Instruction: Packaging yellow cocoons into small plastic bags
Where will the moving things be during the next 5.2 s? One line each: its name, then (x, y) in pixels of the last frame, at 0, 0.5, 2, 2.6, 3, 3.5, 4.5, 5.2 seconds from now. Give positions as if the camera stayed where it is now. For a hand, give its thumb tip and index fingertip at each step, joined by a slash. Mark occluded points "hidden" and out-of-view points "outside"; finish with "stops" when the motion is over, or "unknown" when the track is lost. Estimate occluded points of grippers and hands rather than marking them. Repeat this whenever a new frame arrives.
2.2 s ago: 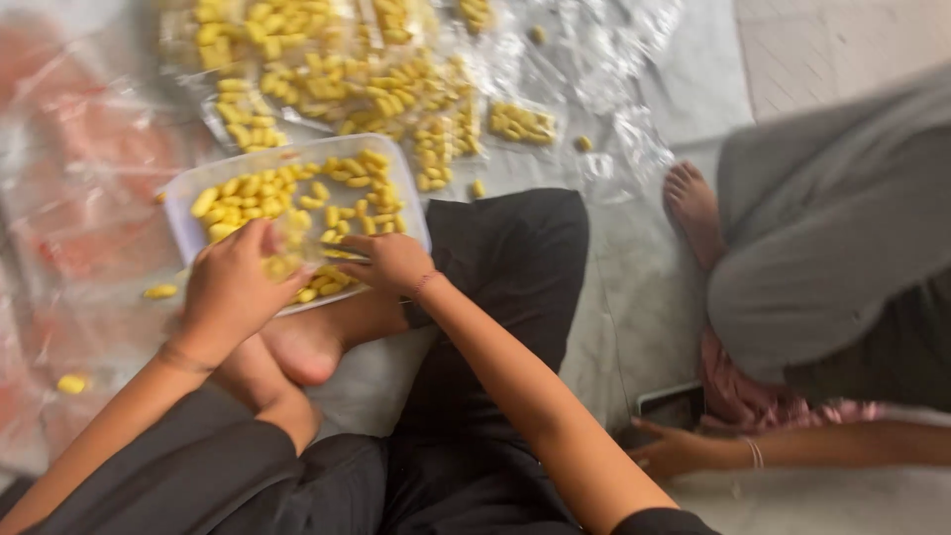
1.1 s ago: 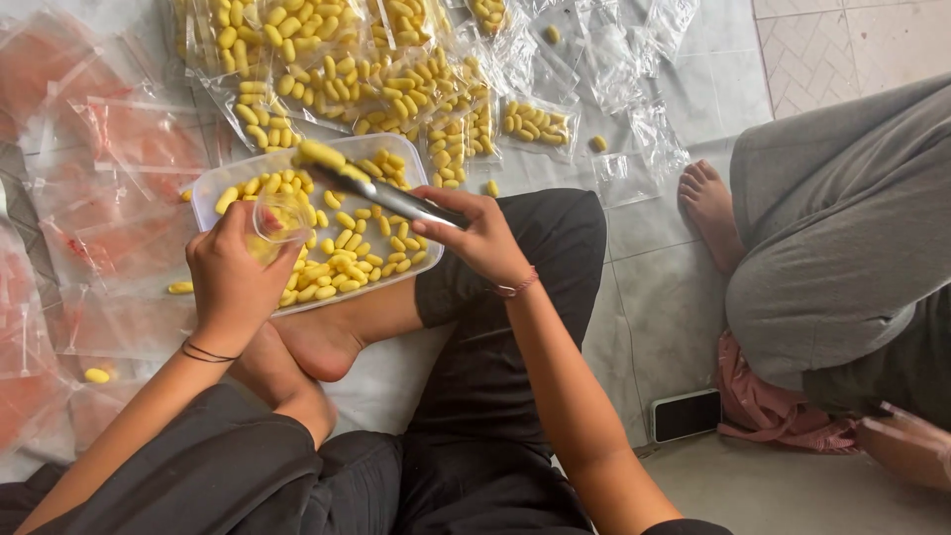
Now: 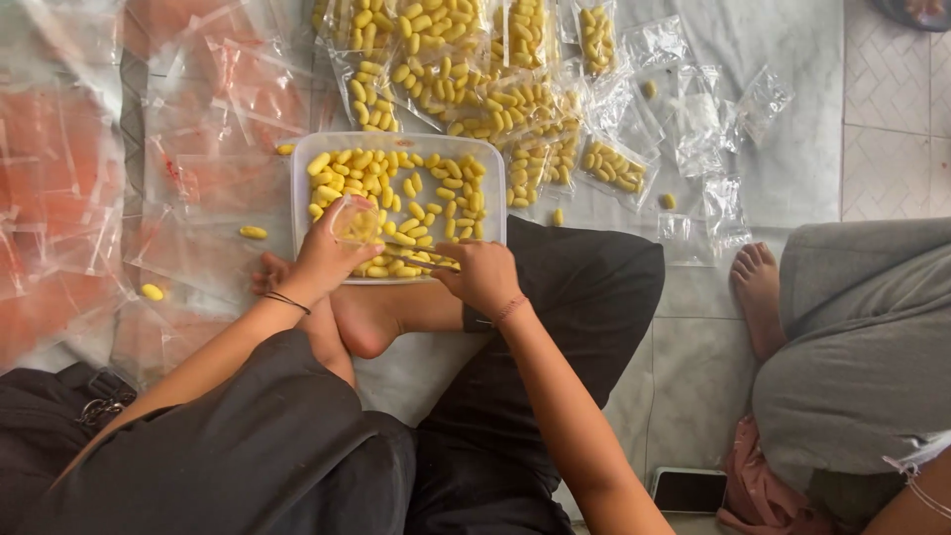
metal tongs: (416, 256) (446, 270) (418, 287) (447, 237) (428, 234) (408, 276) (440, 244) (442, 244)
small clear plastic cup: (358, 227) (380, 251) (374, 256) stops
left hand: (383, 250)/(366, 201) (398, 275)/(384, 226) (396, 272)/(380, 229) stops
right hand: (435, 275)/(437, 253) (463, 302)/(467, 263) (428, 312)/(439, 279) (451, 261)/(466, 238) (439, 256)/(448, 236) (429, 308)/(435, 281) (458, 275)/(466, 251) (450, 268)/(463, 246)

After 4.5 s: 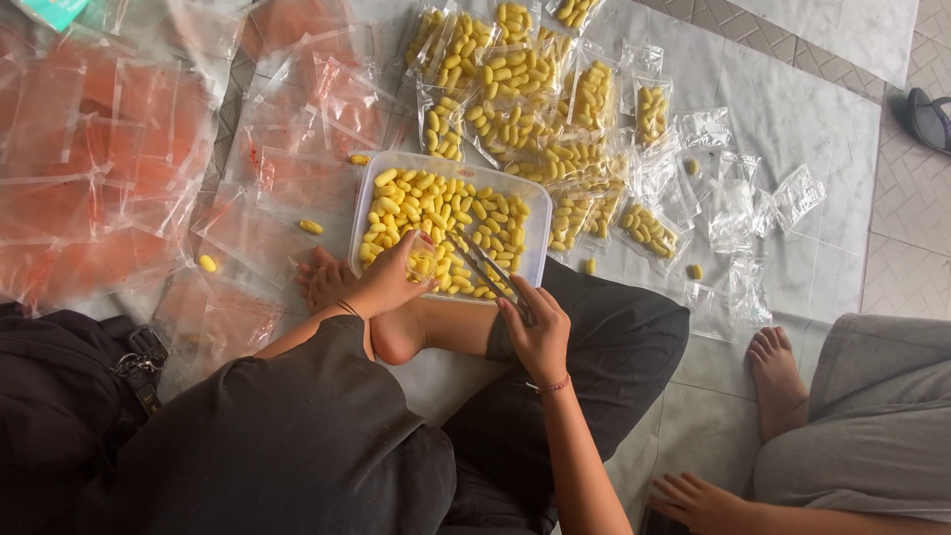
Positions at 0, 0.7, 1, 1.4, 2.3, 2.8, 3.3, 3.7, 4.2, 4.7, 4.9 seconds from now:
metal tongs: (489, 269) (486, 271) (481, 269) (485, 274) (474, 275) (486, 273) (488, 269) (486, 273) (464, 244) (453, 238) (475, 226)
right hand: (500, 301)/(512, 280) (490, 294)/(505, 276) (495, 306)/(506, 284) (487, 306)/(503, 279) (495, 304)/(498, 282) (494, 301)/(507, 279) (496, 287)/(505, 275) (496, 303)/(506, 279) (474, 267)/(487, 251) (463, 260)/(476, 236) (484, 252)/(495, 235)

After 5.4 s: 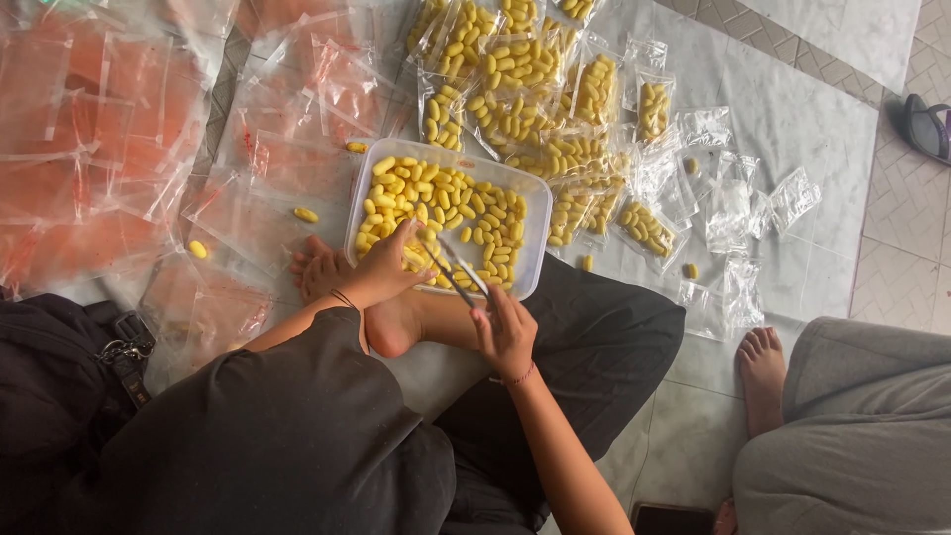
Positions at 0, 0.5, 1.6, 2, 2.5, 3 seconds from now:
metal tongs: (458, 272) (486, 225) (456, 232) (456, 228) (462, 226) (471, 221)
right hand: (471, 309)/(484, 284) (483, 247)/(502, 231) (462, 259)/(469, 231) (460, 257)/(473, 230) (467, 254)/(478, 228) (472, 255)/(481, 222)

